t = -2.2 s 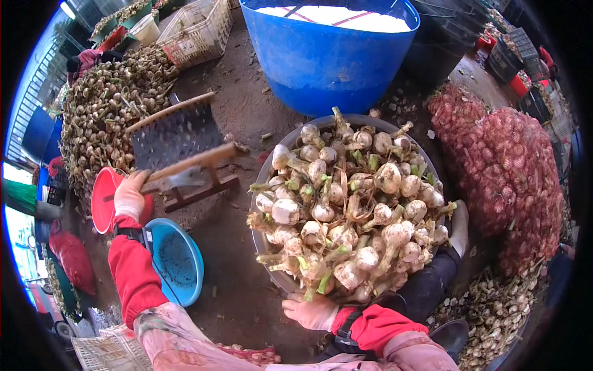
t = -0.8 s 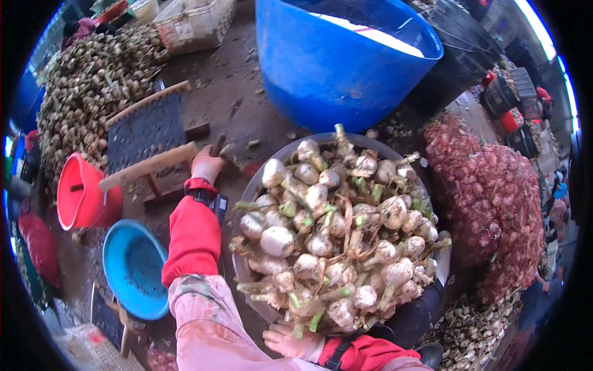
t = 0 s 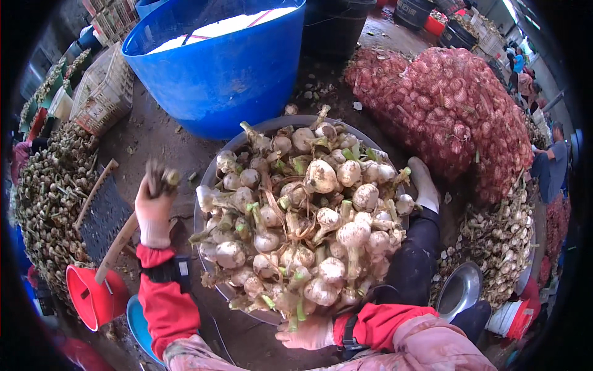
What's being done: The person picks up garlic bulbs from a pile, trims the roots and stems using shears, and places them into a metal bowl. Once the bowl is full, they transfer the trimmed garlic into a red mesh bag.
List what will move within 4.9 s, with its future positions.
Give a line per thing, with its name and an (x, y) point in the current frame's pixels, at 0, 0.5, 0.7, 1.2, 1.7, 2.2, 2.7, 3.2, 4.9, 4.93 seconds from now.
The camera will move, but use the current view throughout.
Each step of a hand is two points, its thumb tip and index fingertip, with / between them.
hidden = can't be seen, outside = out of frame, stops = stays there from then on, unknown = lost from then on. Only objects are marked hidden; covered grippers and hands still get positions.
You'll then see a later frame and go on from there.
metal shears: (155, 178) (249, 133) (245, 159) (393, 244) (280, 158) (446, 212) (502, 299) (447, 323) (494, 342) (494, 339)
left hand: (170, 181)/(162, 166) (251, 153)/(247, 123) (255, 223)/(237, 171) (333, 264)/(332, 226) (284, 194)/(268, 154) (288, 236)/(289, 189) (324, 274)/(330, 236) (452, 297)/(458, 295) (506, 251)/(520, 239) (504, 249)/(519, 237)
right hand: (293, 343)/(290, 339) (285, 339)/(285, 336) (308, 344)/(300, 338) (376, 257)/(383, 233) (299, 191)/(300, 165) (430, 251)/(430, 216) (493, 291)/(494, 287) (448, 320)/(446, 322) (495, 332)/(494, 333) (495, 330)/(494, 332)

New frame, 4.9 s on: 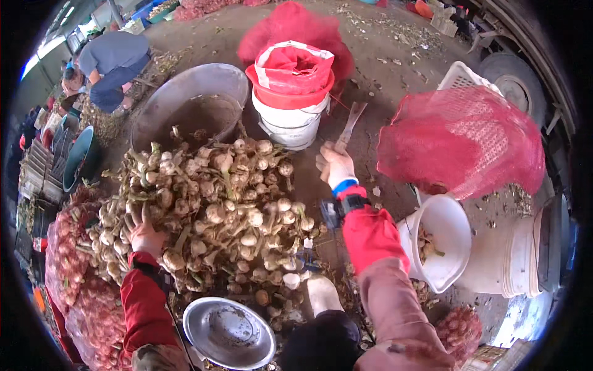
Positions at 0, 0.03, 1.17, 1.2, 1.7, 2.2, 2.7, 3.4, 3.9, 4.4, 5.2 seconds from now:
metal shears: (347, 134) (342, 132) (404, 73) (426, 67) (287, 42) (480, 74) (357, 115) (424, 125) (450, 122) (350, 200) (321, 195)
stacked white and red buckets with a sack inside: (291, 96) (291, 96) (291, 96) (291, 96) (291, 96) (291, 96) (305, 95) (363, 122) (383, 127) (381, 131) (381, 131)
empty red mesh bag: hidden hidden hidden hidden hidden (379, 33) (372, 69) stops
left hand: (166, 233)/(142, 200) (166, 235)/(142, 202) (172, 237)/(146, 212) (171, 238)/(146, 212) (178, 237)/(152, 208) (182, 237)/(151, 211) (180, 238)/(153, 212) (172, 242)/(143, 217) (174, 239)/(149, 211) (220, 283)/(204, 251) (343, 358)/(347, 350)
right hand: (323, 146)/(327, 142) (321, 142)/(325, 138) (391, 84)/(390, 87) (408, 73)/(407, 75) (280, 69)/(286, 68) (466, 63)/(474, 66) (338, 110)/(339, 111) (400, 141)/(400, 132) (435, 139)/(439, 128) (332, 227)/(330, 205) (316, 219)/(313, 209)

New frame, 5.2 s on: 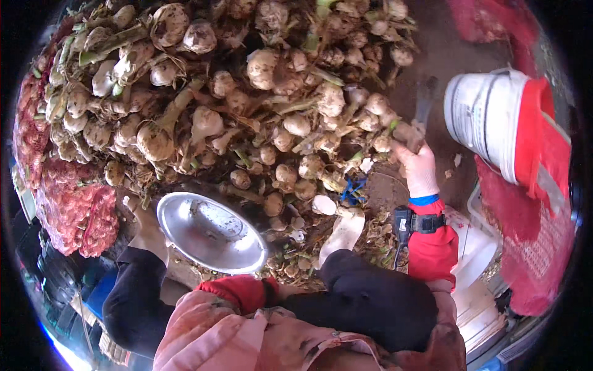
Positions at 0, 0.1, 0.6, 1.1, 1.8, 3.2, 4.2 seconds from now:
metal shears: (419, 121) (421, 116) (429, 96) (451, 93) hidden outside hidden
small shiny metal bowl: (212, 233) (212, 233) (212, 233) (206, 225) (198, 222) stops
left hand: (313, 293)/(318, 284) (318, 292)/(323, 283) (350, 241)/(357, 233) (274, 251)/(270, 244) (85, 65)/(66, 31) outside outside
right hand: (392, 143)/(395, 126) (394, 134)/(395, 120) (416, 121)/(415, 106) (440, 121)/(432, 99) outside outside unknown

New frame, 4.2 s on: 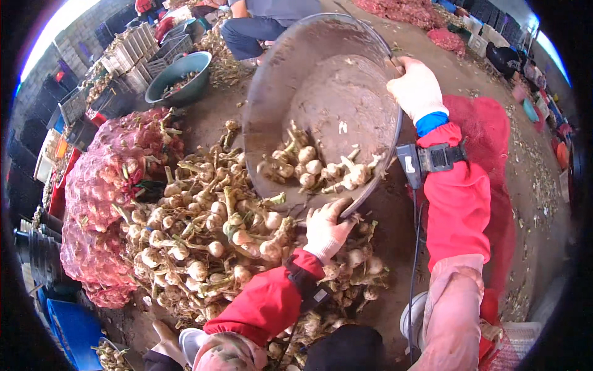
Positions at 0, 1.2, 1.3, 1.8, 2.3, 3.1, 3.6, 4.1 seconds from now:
metal shears: (389, 60) (419, 207) (351, 218) (160, 212) (172, 230) stops
large grey metal basin: (322, 116) (369, 187) stops
handful of garlic bulbs with stems: (292, 160) (331, 181) (331, 181) (331, 181) (331, 181) (326, 184) (316, 192) (289, 321)
left hand: (350, 215)/(346, 198) (389, 254)/(385, 233) (360, 231)/(367, 228) (164, 228)/(161, 213) (168, 238)/(164, 221) stops
right hand: (399, 74)/(399, 65) (407, 222)/(417, 206) (365, 245)/(370, 217) (345, 219)/(341, 218) (352, 225)/(347, 222) (326, 165)/(331, 168) (311, 175)/(309, 178) (315, 230)/(301, 224)

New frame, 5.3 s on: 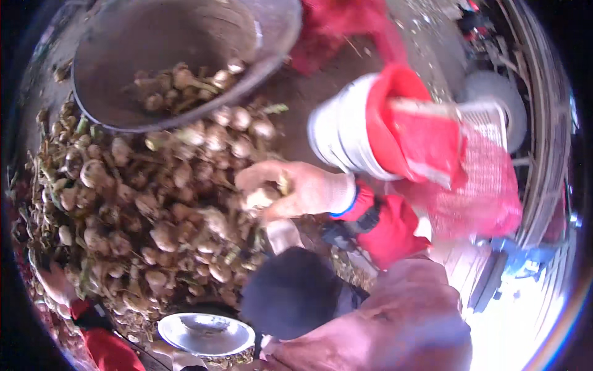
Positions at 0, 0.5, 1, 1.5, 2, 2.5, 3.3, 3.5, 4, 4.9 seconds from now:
metal shears: (39, 255) (50, 232) (52, 253) (54, 259) (54, 262) (54, 259) (53, 260) (54, 260) (55, 266) (52, 250)
pale garlic bulb: (264, 195) (411, 251) hidden hidden hidden hidden hidden hidden hidden hidden
handful of garlic bulbs with stems: (171, 90) (171, 90) (171, 90) (159, 105) (171, 228) hidden hidden hidden hidden hidden
small handful of garlic bulbs: hidden hidden hidden hidden (106, 80) (128, 75) (161, 101) (172, 101) (179, 161) hidden
garlic bulb with short stem: hidden hidden hidden hidden hidden hidden hidden hidden (187, 80) (214, 52)
left hand: (48, 258)/(36, 249) (38, 251)/(26, 241) (55, 261)/(42, 254) (59, 269)/(46, 263) (60, 273)/(45, 265) (61, 269)/(46, 261) (58, 269)/(44, 262) (58, 268)/(44, 260) (60, 271)/(45, 264) (58, 258)/(43, 252)
right hand: (265, 218)/(245, 188) (405, 246)/(401, 238) (169, 81)/(170, 65) (139, 92)/(156, 95) (126, 119)/(113, 114) (144, 74)/(138, 67) (183, 106)/(158, 91) (188, 100)/(173, 85) (195, 73)/(173, 47) (214, 59)/(215, 57)

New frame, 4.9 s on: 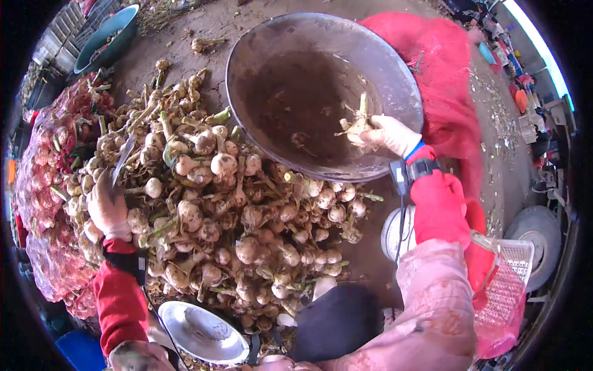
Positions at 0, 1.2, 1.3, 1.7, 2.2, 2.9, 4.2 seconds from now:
metal shears: (116, 174) (270, 347) (276, 341) (296, 299) (269, 314) (268, 313) (243, 365)
small shiny metal bowl: (203, 332) (209, 347) (205, 339) (210, 340) (209, 351) stops
untrimmed garlic bulb: hidden hidden hidden hidden (220, 292) (228, 341) outside
left hand: (116, 185)/(105, 167) (267, 360)/(240, 343) (258, 348)/(230, 334) (247, 365)/(241, 350) (240, 300)/(230, 288) (244, 351)/(216, 325) outside
right hand: (360, 137)/(356, 132) (265, 361)/(260, 340) (269, 353)/(268, 335) (281, 306)/(283, 294) (261, 323)/(265, 310) (265, 329)/(264, 317) (250, 358)/(247, 357)

